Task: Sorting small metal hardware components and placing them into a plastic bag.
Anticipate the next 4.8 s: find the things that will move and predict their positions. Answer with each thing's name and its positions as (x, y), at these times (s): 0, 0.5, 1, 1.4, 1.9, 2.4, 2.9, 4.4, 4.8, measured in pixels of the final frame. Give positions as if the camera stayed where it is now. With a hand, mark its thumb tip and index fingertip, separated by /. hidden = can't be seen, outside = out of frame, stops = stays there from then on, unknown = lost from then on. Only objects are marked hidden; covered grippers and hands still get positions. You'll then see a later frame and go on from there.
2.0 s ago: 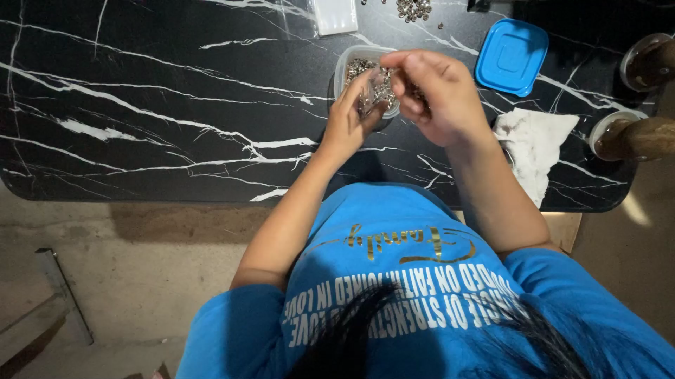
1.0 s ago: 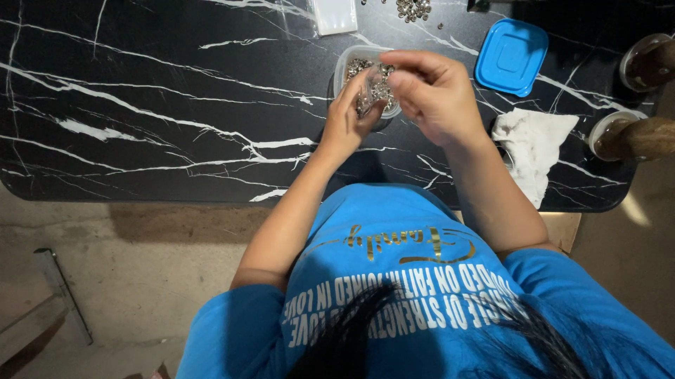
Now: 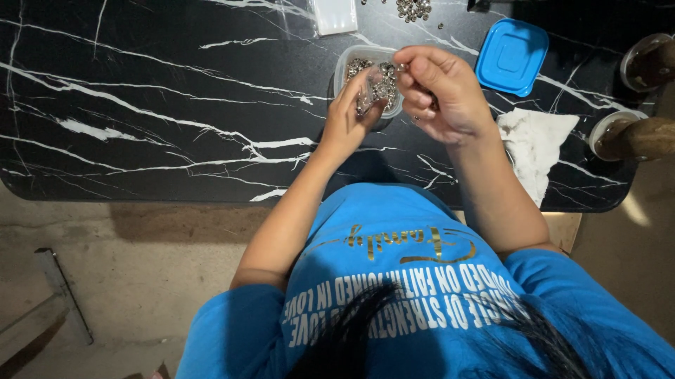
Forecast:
small clear plastic bag: (370, 93) (369, 92) (370, 92) (369, 92) (369, 92) (370, 91) (371, 93) (316, 74) (325, 66)
left hand: (382, 109)/(374, 67) (383, 107)/(372, 68) (384, 105)/(373, 67) (382, 108)/(374, 68) (382, 106)/(371, 68) (382, 104)/(373, 68) (382, 108)/(375, 67) (345, 85)/(337, 54) (317, 80)/(324, 40)
right hand: (422, 62)/(402, 59) (414, 67)/(391, 51) (408, 72)/(397, 65) (394, 78)/(386, 75) (405, 69)/(385, 59) (402, 71)/(400, 68) (419, 56)/(413, 62) (385, 46)/(375, 32) (377, 74)/(367, 44)

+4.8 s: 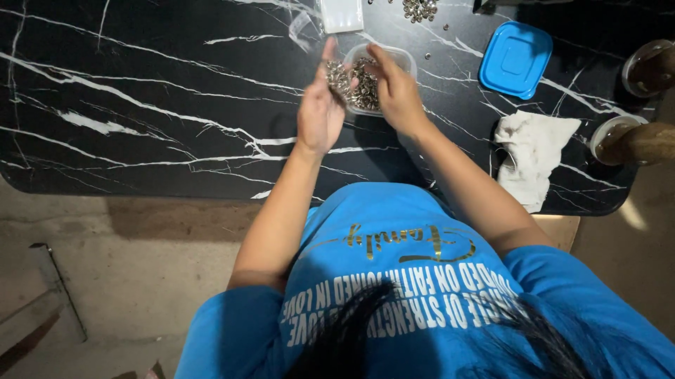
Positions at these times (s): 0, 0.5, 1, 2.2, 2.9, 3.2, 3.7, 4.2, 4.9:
small clear plastic bag: (331, 67) (357, 79) (372, 75) (362, 76) (351, 79) (308, 61) outside outside outside
left hand: (323, 80)/(331, 41) (366, 90)/(359, 74) (365, 86)/(364, 73) (356, 77)/(349, 56) (345, 85)/(343, 75) (315, 70)/(309, 62) outside outside unknown
right hand: (381, 77)/(372, 47) (384, 77)/(375, 66) (384, 78)/(381, 75) (371, 91)/(379, 58) (367, 87)/(370, 74) (375, 80)/(369, 71) (426, 83)/(420, 81) (424, 72)/(417, 74) (421, 68)/(414, 71)

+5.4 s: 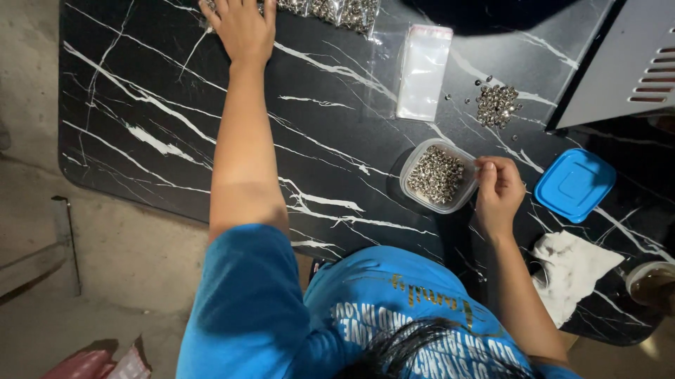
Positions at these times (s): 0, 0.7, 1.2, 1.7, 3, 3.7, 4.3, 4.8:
small clear plastic bag: (232, 13) (266, 18) stops
clear plastic tub of metal parts: (439, 176) (439, 176) (439, 176) (439, 176) (453, 166) (457, 168) (473, 174) (476, 164)
left hand: outside (340, 36)/outside (271, 18)/outside (307, 56)/(284, 30) (437, 182)/(430, 147) (434, 178)/(432, 146) (428, 150)/(430, 127) (392, 42)/(390, 38)
right hand: (488, 163)/(481, 163) (485, 163)/(477, 162) (484, 164)/(476, 162) (464, 161)/(463, 156) (461, 151)/(454, 148) (492, 142)/(477, 145) (469, 155)/(469, 158) (433, 169)/(441, 161)

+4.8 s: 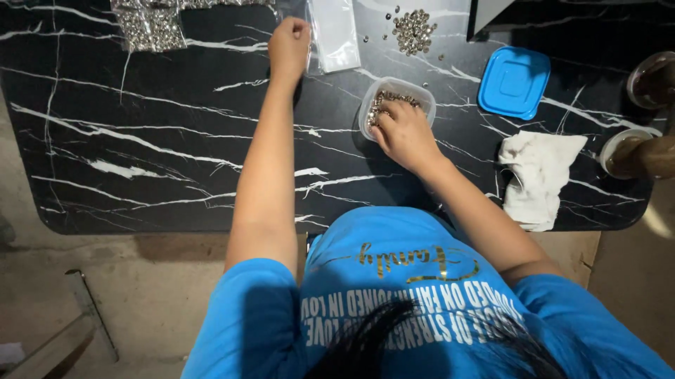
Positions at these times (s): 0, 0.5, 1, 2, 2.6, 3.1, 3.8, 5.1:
small clear plastic bag: (320, 37) (328, 31) (324, 29) (359, 95) (368, 100) (378, 119) (394, 134) (368, 122)
left hand: (307, 28)/(304, 25) (329, 27)/(314, 28) (318, 19)/(315, 17) (342, 115)/(339, 106) (382, 135)/(359, 98) (368, 144)/(377, 131) (380, 157)/(389, 123) (364, 146)/(368, 113)
right hand: (374, 131)/(380, 122) (375, 126)/(380, 121) (375, 124)/(379, 121) (373, 107)/(370, 104) (384, 104)/(388, 102) (386, 123)/(378, 104) (395, 131)/(391, 124) (379, 138)/(380, 127)

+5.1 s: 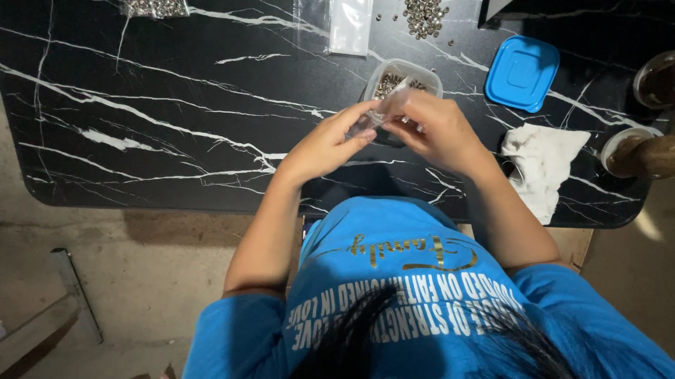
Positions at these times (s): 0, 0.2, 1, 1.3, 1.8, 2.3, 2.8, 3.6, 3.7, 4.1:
small clear plastic bag: (378, 112) (382, 115) (379, 123) (379, 123) (381, 117) (376, 116) (379, 113) (307, 68) stops
left hand: (372, 136)/(376, 102) (370, 139)/(379, 104) (371, 147)/(370, 107) (367, 141)/(366, 103) (364, 137)/(362, 106) (363, 131)/(358, 103) (372, 135)/(361, 109) (315, 99)/(314, 84) (317, 98)/(316, 83) (318, 98)/(321, 85)
right hand: (389, 129)/(390, 116) (385, 134)/(383, 121) (382, 154)/(372, 141) (383, 155)/(374, 138) (383, 157)/(372, 133) (381, 156)/(370, 135) (385, 148)/(377, 131) (364, 123)/(383, 103) (363, 121)/(384, 107) (369, 95)/(383, 97)

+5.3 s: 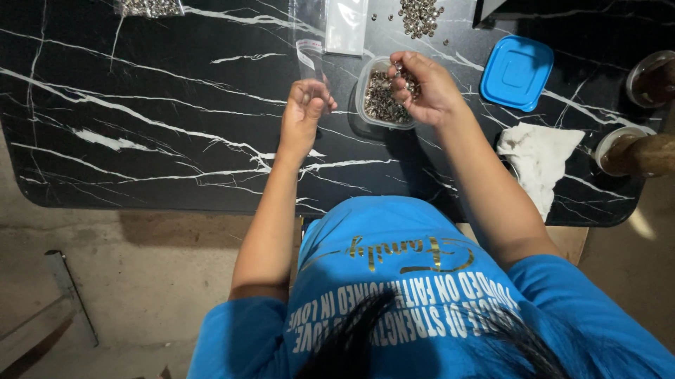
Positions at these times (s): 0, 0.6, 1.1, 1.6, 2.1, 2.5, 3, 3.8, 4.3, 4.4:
small clear plastic bag: (312, 69) (317, 82) (347, 85) (352, 87) (351, 86) (349, 84) (350, 85) (359, 90) stops
handful of small metal parts: (408, 82) (411, 83) (412, 79) (414, 73) (416, 83) (423, 77) (421, 84) (418, 76) hidden hidden
left hand: (319, 103)/(322, 89) (327, 103)/(322, 82) (353, 105)/(341, 80) (359, 107)/(354, 83) (359, 107)/(352, 83) (358, 106)/(350, 82) (358, 107)/(352, 83) (368, 108)/(359, 82) stops
right hand: (405, 56)/(396, 59) (404, 68)/(399, 62) (392, 68)/(384, 69) (415, 42)/(387, 53) (408, 61)/(393, 63) (423, 67)/(398, 53) (412, 68)/(398, 59) (399, 76)/(389, 69) (398, 69)/(387, 70) (395, 72)/(378, 66)

